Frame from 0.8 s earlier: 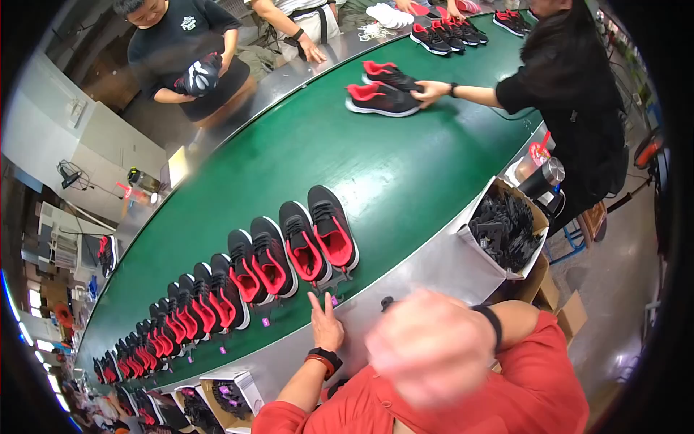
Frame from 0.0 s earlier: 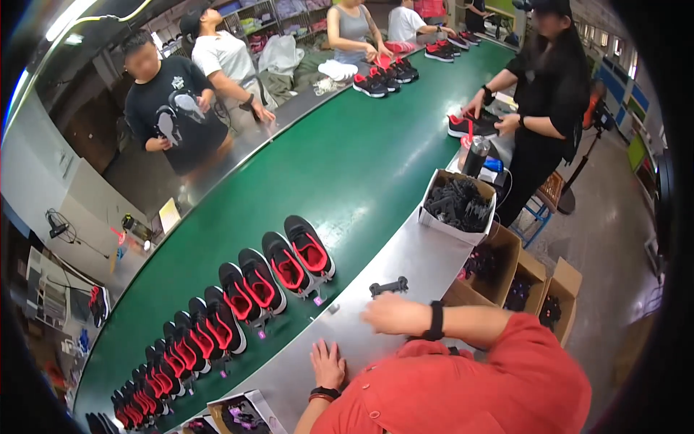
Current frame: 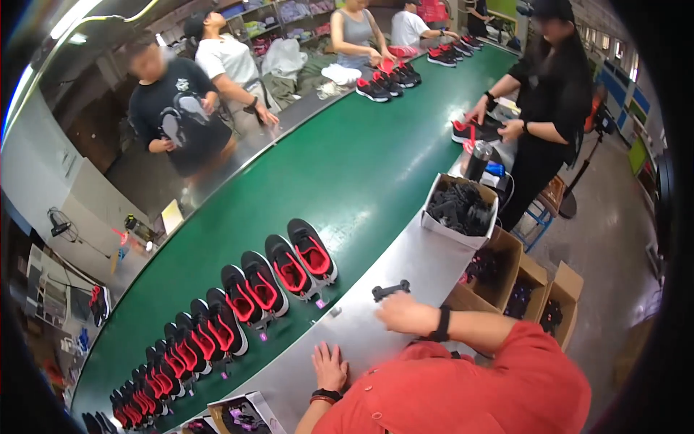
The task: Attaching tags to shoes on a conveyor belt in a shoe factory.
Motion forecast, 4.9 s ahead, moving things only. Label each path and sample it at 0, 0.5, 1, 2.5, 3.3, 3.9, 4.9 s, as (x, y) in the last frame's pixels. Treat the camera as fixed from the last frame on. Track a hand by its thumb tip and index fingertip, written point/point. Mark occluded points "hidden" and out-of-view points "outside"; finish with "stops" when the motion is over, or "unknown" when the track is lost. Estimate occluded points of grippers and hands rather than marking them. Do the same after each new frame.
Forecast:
left hand: (348, 362)/(336, 346) (349, 361)/(336, 343) (342, 377)/(316, 369) (333, 378)/(315, 371) (343, 375)/(317, 367) (347, 375)/(320, 366) (343, 371)/(322, 363)
right hand: (388, 322)/(386, 317) (419, 287)/(419, 267) (422, 277)/(421, 257) (423, 276)/(422, 258) (425, 273)/(423, 255) stops

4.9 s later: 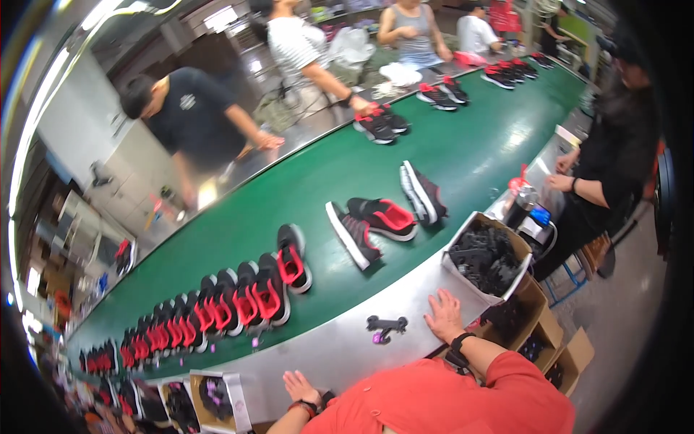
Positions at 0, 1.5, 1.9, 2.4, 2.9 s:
black plastic hanger tag with purple clip: (386, 325) (386, 325) (386, 325) (390, 320) (375, 311)
black sneaker with red lining: (293, 258) (293, 258) (293, 258) (293, 258) (260, 261)
left hand: (311, 386)/(295, 372) (319, 386)/(302, 373) (311, 385)/(300, 374) (286, 333)/(282, 317) (292, 310)/(295, 305)
right hand: (426, 317)/(431, 297) (426, 322)/(430, 303) (435, 318)/(439, 297) (406, 325)/(402, 314) (381, 310)/(381, 308)

